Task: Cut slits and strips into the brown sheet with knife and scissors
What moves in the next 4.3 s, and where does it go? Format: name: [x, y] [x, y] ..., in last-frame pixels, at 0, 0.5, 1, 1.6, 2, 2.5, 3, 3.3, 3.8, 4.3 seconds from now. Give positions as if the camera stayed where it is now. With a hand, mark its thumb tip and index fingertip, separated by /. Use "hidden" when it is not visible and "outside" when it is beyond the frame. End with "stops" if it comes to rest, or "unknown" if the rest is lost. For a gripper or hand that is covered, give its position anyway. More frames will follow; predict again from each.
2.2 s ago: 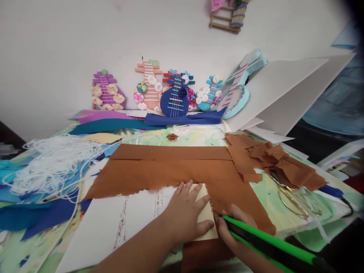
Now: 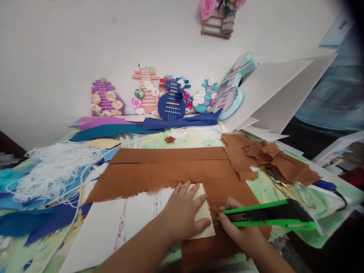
green utility knife: [266, 215] [267, 215] [268, 215] [258, 222] [259, 219] [261, 213] [261, 215] [260, 220] [248, 206] [265, 196]
pale yellow card: [201, 212] [201, 212] [201, 212] [201, 212] [201, 212] [201, 212] [201, 212] [201, 212] [201, 212] [198, 227]

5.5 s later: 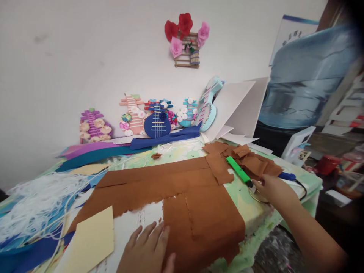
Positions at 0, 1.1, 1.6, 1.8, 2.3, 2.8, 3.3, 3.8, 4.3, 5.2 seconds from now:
gold scissors: [259, 190] [271, 184] [257, 197] [249, 204] [221, 229] [198, 211] [195, 211] [192, 210] [190, 209] [195, 215]
left hand: [168, 253]/[170, 230] [164, 238]/[171, 229] unknown
right hand: [252, 181]/[259, 188] [273, 200]/[280, 205] unknown

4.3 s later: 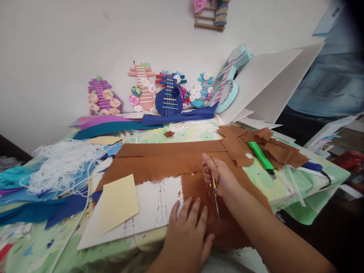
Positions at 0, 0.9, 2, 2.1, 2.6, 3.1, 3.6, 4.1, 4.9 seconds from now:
gold scissors: [214, 185] [221, 192] [234, 226] [238, 222] [242, 219] [230, 218] [226, 219] [231, 221] [258, 244]
left hand: [214, 232]/[208, 209] [212, 231]/[213, 221] [206, 230]/[212, 220] [206, 228]/[211, 220] stops
right hand: [203, 152]/[205, 164] [216, 160]/[216, 173] [243, 220]/[232, 210] [255, 216]/[240, 206] [265, 207]/[247, 200] [233, 204]/[225, 199] [227, 207]/[223, 205] [245, 218]/[227, 205] [276, 221]/[263, 223]

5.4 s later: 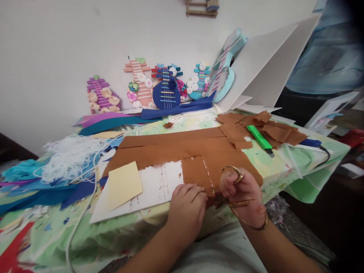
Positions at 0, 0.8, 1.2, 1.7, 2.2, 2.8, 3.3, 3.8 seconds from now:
gold scissors: [234, 200] [232, 197] [256, 177] [197, 152] [193, 152] [195, 152] [192, 140] [206, 155]
left hand: [205, 197]/[210, 196] [204, 200]/[208, 195] [211, 210]/[212, 200] [222, 184]/[204, 161] [224, 187]/[204, 164] [227, 192]/[205, 166] [224, 201]/[210, 171] [223, 200]/[213, 174]
right hand: [258, 207]/[232, 183] [234, 184]/[232, 190] [239, 169]/[249, 172] [191, 155]/[196, 145] [189, 154]/[194, 146] [189, 154]/[194, 146] [193, 143]/[193, 141] [209, 157]/[203, 157]

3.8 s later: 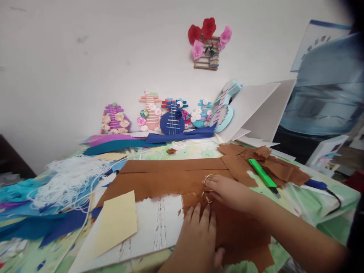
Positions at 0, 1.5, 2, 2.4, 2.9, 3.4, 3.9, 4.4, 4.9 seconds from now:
gold scissors: [207, 190] [234, 205] [189, 224] [222, 225] [227, 196] [227, 193] [226, 191] [222, 189] [223, 186]
left hand: [227, 253]/[215, 214] [209, 225]/[214, 221] [198, 226]/[202, 213] [236, 245]/[222, 215] [223, 240]/[205, 206] [222, 243]/[204, 209] [220, 243]/[205, 211] [218, 242]/[206, 211] [217, 241]/[206, 211]
right hand: [210, 193]/[204, 192] [219, 245]/[227, 253] unknown

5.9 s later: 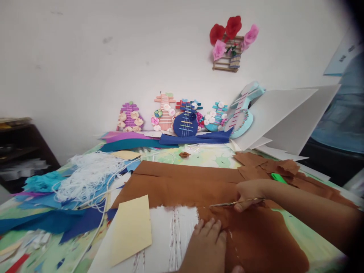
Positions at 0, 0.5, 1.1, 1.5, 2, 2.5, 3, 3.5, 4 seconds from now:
gold scissors: [236, 202] [236, 203] [223, 203] [223, 204] [223, 206] [223, 208] [230, 196] [204, 185] [220, 190]
left hand: [237, 263]/[227, 232] [243, 270]/[227, 232] outside/[226, 233] [242, 272]/[228, 232] outside/[228, 233] [243, 272]/[230, 231] outside/[229, 236] [238, 272]/[230, 243] outside/[226, 244]
right hand: [235, 214]/[251, 209] [233, 212]/[251, 211] [217, 212]/[237, 212] [221, 216]/[233, 215] [221, 219]/[232, 217] [222, 225]/[230, 213] [226, 205]/[232, 202] [203, 200]/[207, 186] [222, 209]/[225, 196]

